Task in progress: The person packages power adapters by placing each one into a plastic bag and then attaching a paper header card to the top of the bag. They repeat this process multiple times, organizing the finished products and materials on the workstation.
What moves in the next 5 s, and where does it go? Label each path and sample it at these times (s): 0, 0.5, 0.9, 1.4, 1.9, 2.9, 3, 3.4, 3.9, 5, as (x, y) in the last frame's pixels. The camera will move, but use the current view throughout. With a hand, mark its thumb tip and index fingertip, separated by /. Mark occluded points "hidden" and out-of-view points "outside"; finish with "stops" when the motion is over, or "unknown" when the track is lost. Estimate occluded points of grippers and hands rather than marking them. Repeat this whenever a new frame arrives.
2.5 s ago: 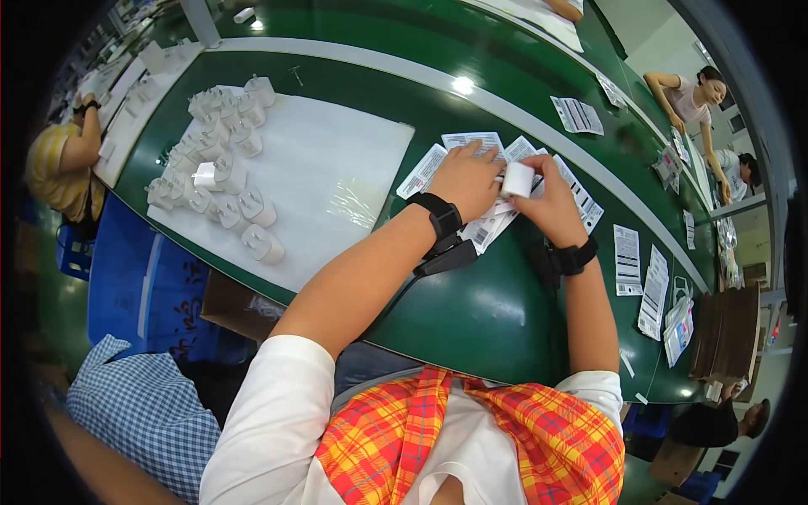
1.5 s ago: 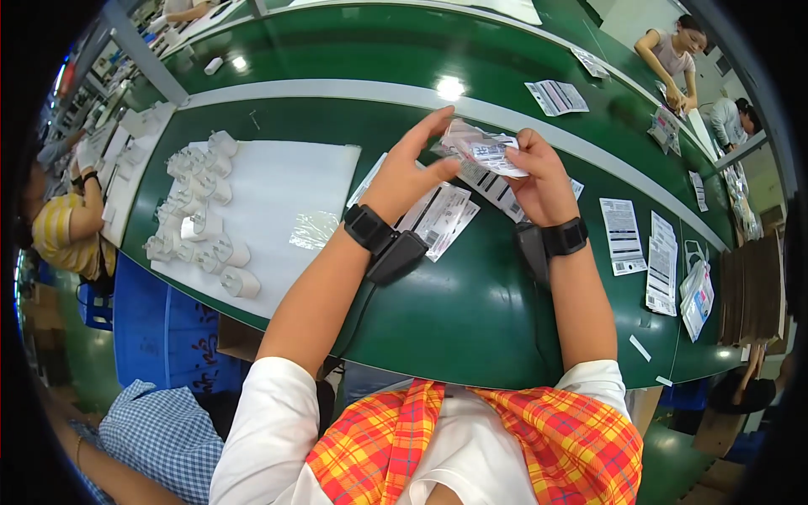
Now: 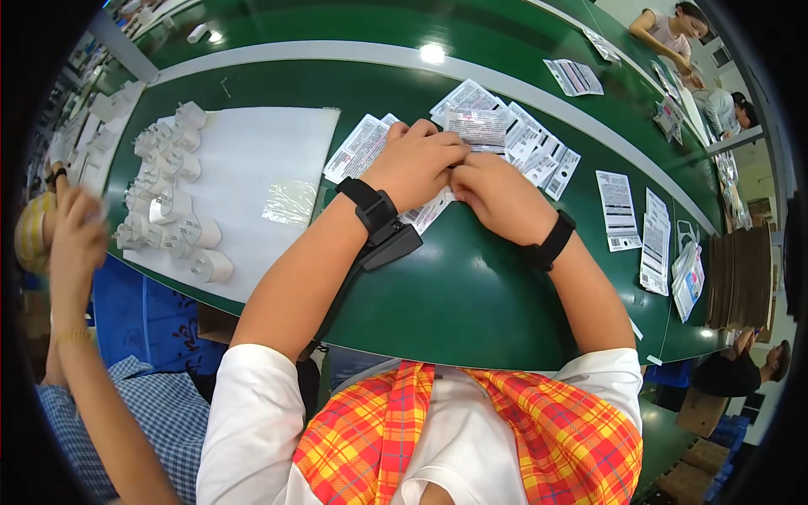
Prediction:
printed plastic packaging bag: (476, 139) (487, 159) (493, 159) (527, 84) (555, 58) stops
flat printed packaging bag: (465, 101) (465, 101) (465, 101) (465, 101) (465, 101) (489, 67) (490, 66) (489, 55) hidden (542, 128)
white power adapter: hidden hidden (252, 167) (252, 167) (252, 167) (252, 167) (252, 167) (252, 167) (252, 167) (474, 114)
printed plastic packaging bag: hidden hidden hidden (441, 194) (422, 177) (450, 152) (452, 151) (458, 149) (459, 146) (435, 149)
left hand: (447, 170)/(463, 157) (460, 186)/(472, 163) (451, 177)/(461, 157) (465, 150)/(475, 135) (411, 130)/(426, 117) (455, 196)/(441, 125) unknown
right hand: (470, 187)/(467, 185) (658, 363)/(665, 352) (635, 278)/(644, 253) (533, 96)/(548, 71) (440, 159)/(421, 143) (522, 86)/(507, 75) (518, 83)/(506, 72) (516, 77)/(508, 67) (446, 130)/(414, 81) (477, 133)/(483, 99)

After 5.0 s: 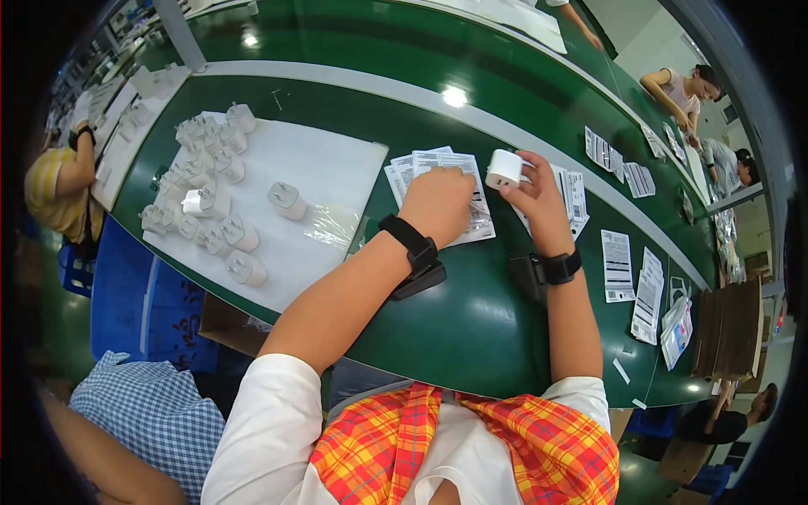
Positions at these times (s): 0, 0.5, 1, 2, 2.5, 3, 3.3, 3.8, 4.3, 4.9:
white power adapter: (505, 170) (473, 201) (460, 183) (446, 181) (470, 190) hidden hidden hidden hidden hidden
printed plastic packaging bag: (465, 196) (456, 202) (450, 173) (455, 169) (482, 165) (514, 164) (496, 193) (499, 192) (504, 204) (504, 203)
left hand: (459, 204)/(461, 197) (458, 200)/(464, 168) (449, 192)/(464, 161) (432, 163)/(424, 141) (470, 153)/(469, 157) (479, 166)/(484, 162) (471, 218)/(488, 210) (474, 220)/(490, 209) (491, 246)/(491, 213) (477, 223)/(482, 216)
right hand: (506, 187)/(513, 156) (468, 223)/(484, 186) (465, 195)/(474, 186) (477, 187)/(476, 183) (515, 173)/(502, 179) (530, 178)/(520, 174) (500, 236)/(492, 230) (488, 236)/(487, 234) (641, 419)/(642, 418) (554, 231)/(541, 204)

